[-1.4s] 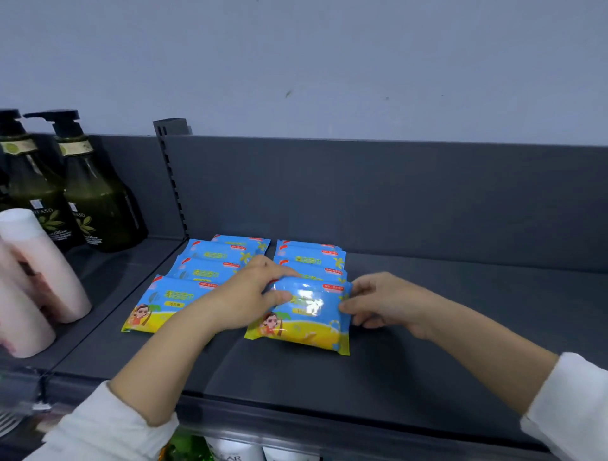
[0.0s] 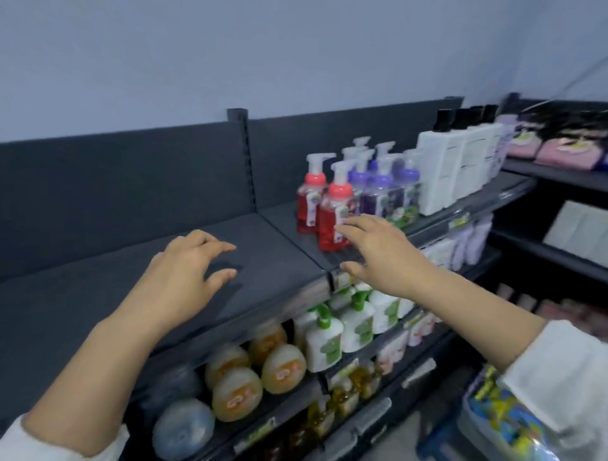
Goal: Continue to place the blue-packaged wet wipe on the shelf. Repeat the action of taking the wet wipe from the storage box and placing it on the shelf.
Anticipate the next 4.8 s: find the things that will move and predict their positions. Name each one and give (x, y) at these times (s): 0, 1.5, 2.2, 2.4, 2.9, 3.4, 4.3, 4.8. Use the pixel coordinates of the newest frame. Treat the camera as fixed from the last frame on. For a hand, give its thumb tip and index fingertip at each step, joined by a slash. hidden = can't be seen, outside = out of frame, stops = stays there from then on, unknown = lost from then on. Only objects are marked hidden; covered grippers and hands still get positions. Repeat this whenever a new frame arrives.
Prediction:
blue and yellow wet wipe pack: hidden (553, 415) (550, 412) (531, 380) (512, 364) (508, 350) (471, 346) (510, 313)
blue and yellow wet wipe pack: hidden (543, 454) (543, 454) (545, 433) (537, 438) (498, 381) (462, 372) (502, 339)
blue and yellow wet wipe pack: hidden hidden hidden (508, 411) (508, 411) (507, 408) (505, 403) (556, 370)
left hand: (236, 266)/(238, 240) (524, 397)/(528, 384) (554, 422)/(552, 415) (532, 385)/(527, 379) (509, 364)/(509, 360) (516, 372)/(510, 364) (477, 367)/(468, 358) (515, 333)/(504, 326)
right hand: (336, 261)/(332, 218) (576, 439)/(583, 428) (557, 416)/(557, 414) (557, 424)/(563, 417) (553, 436)/(561, 435) (508, 385)/(510, 383) (497, 415)/(506, 418) (548, 388)/(554, 387)

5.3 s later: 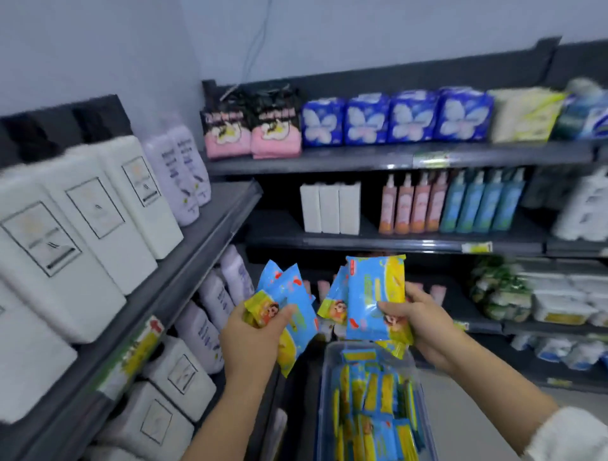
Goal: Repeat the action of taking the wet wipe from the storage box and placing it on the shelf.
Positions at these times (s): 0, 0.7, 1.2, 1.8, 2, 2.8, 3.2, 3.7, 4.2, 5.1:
blue and yellow wet wipe pack: (270, 278) (160, 188) outside hidden hidden hidden hidden hidden hidden hidden
blue and yellow wet wipe pack: (288, 314) (199, 257) outside hidden hidden hidden hidden hidden hidden hidden
blue and yellow wet wipe pack: (376, 298) (325, 211) (260, 252) hidden hidden hidden hidden hidden hidden hidden
blue and yellow wet wipe pack: (335, 302) (255, 225) (147, 326) hidden hidden hidden hidden hidden hidden hidden
left hand: (291, 307)/(275, 308) (211, 232)/(191, 246) outside unknown
right hand: (377, 308)/(373, 290) (331, 232)/(310, 195) (304, 299)/(226, 227) unknown

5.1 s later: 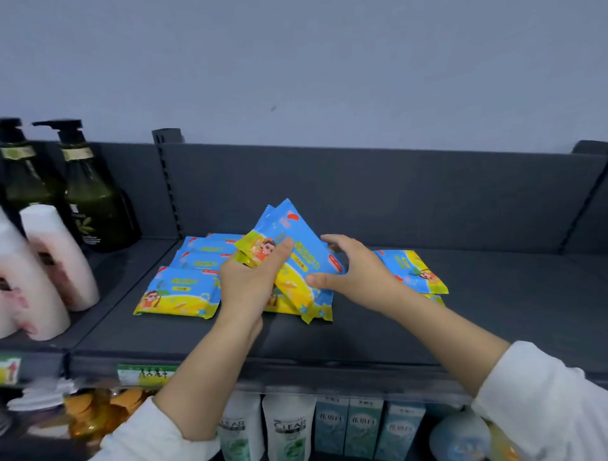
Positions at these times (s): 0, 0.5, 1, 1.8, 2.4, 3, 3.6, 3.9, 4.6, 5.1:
blue and yellow wet wipe pack: (268, 221) (263, 268) (273, 283) (290, 310) (293, 312) (309, 303) stops
blue and yellow wet wipe pack: (295, 259) (298, 252) (329, 227) (344, 245) (346, 256) (354, 250) (385, 243) (350, 209) (351, 213) (371, 213)
blue and yellow wet wipe pack: (413, 271) (413, 271) (413, 271) (413, 271) (413, 271) (413, 271) (413, 271) (411, 272) (430, 281) (463, 283)
blue and yellow wet wipe pack: (432, 298) (432, 298) (432, 298) (432, 298) (432, 298) (432, 298) (432, 298) (432, 298) (432, 298) (420, 274)
left hand: (292, 242)/(287, 253) (256, 245)/(267, 251) (247, 263)/(246, 276) (266, 297)/(258, 299) (271, 304)/(251, 297) (271, 274)/(261, 254) (346, 235)/(345, 226) (316, 209)/(305, 211) (322, 216)/(312, 216) (344, 217)/(332, 216)
right hand: (303, 276)/(317, 235) (314, 271)/(317, 256) (347, 233)/(347, 226) (359, 248)/(360, 243) (361, 257)/(362, 251) (368, 252)/(368, 246) (399, 240)/(397, 232) (403, 268)/(404, 241) (395, 268)/(398, 264) (405, 276)/(403, 251)

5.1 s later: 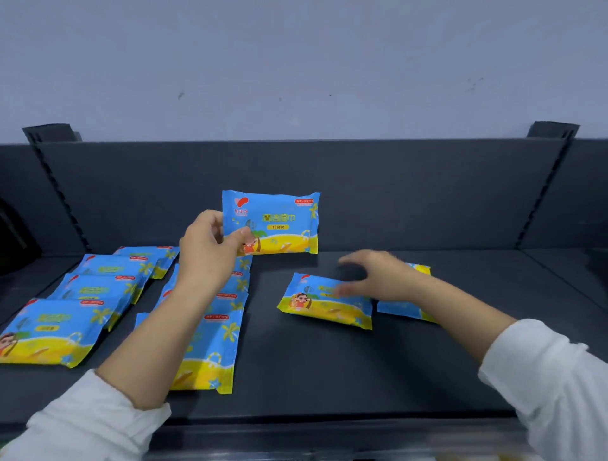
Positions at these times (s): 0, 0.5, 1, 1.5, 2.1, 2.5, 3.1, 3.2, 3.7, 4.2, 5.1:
blue and yellow wet wipe pack: (272, 223) (243, 210) (269, 228) (309, 266) (310, 274) (314, 272) (308, 257) stops
blue and yellow wet wipe pack: (407, 297) (407, 297) (407, 297) (407, 297) (409, 292) (407, 293) (339, 267) (332, 271) (306, 288) (305, 293) (305, 295)
blue and yellow wet wipe pack: (325, 300) (304, 258) (299, 265) (300, 257) (301, 248) stops
left hand: (251, 226)/(237, 226) (218, 213)/(209, 214) (246, 229)/(236, 229) (281, 253)/(264, 251) (287, 280)/(297, 264) (323, 279)/(321, 261) (312, 247)/(319, 243) (301, 246)/(308, 243) (281, 261)/(284, 253) (281, 273)/(281, 257) (302, 298)/(303, 272)
right hand: (332, 291)/(338, 259) (305, 278)/(303, 232) (312, 274)/(300, 229) (327, 262)/(340, 259) (384, 269)/(392, 246) (390, 280)/(401, 272) (361, 242)/(363, 241) (354, 248)/(356, 248) (329, 273)/(342, 272) (328, 275)/(350, 284) (368, 288)/(385, 267)

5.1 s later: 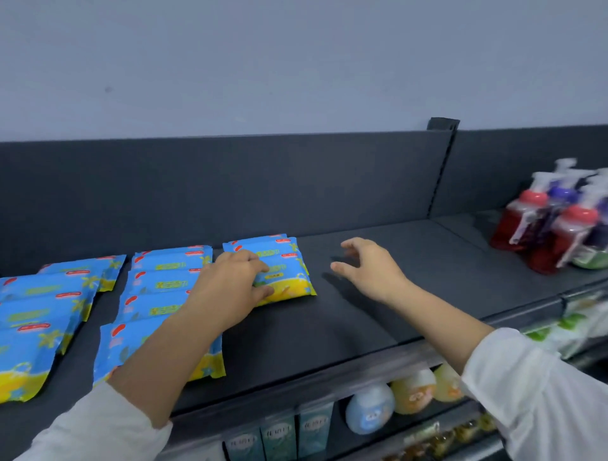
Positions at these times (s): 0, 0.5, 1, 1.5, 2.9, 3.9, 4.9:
left hand: (276, 280)/(272, 259) (329, 276)/(316, 230) outside outside outside outside outside
right hand: (331, 262)/(342, 243) (475, 282)/(479, 234) outside outside outside outside outside

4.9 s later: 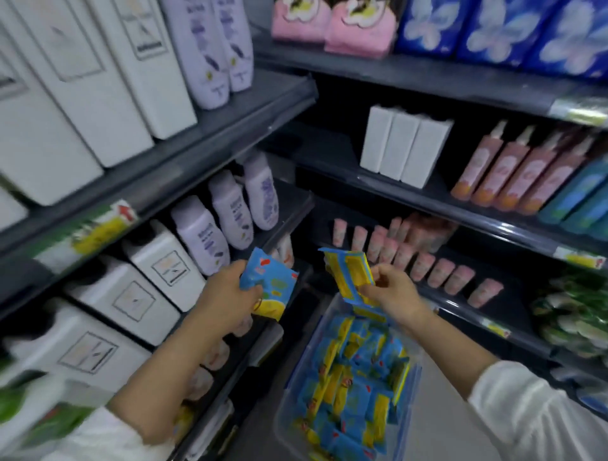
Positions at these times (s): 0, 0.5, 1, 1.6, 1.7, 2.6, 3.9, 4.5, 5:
blue and yellow wet wipe pack: (269, 283) outside hidden hidden hidden hidden hidden hidden hidden
blue and yellow wet wipe pack: (351, 278) (174, 370) hidden hidden hidden hidden hidden hidden hidden
left hand: (259, 283)/(260, 275) outside unknown
right hand: (361, 292)/(364, 288) (204, 366)/(188, 351) unknown

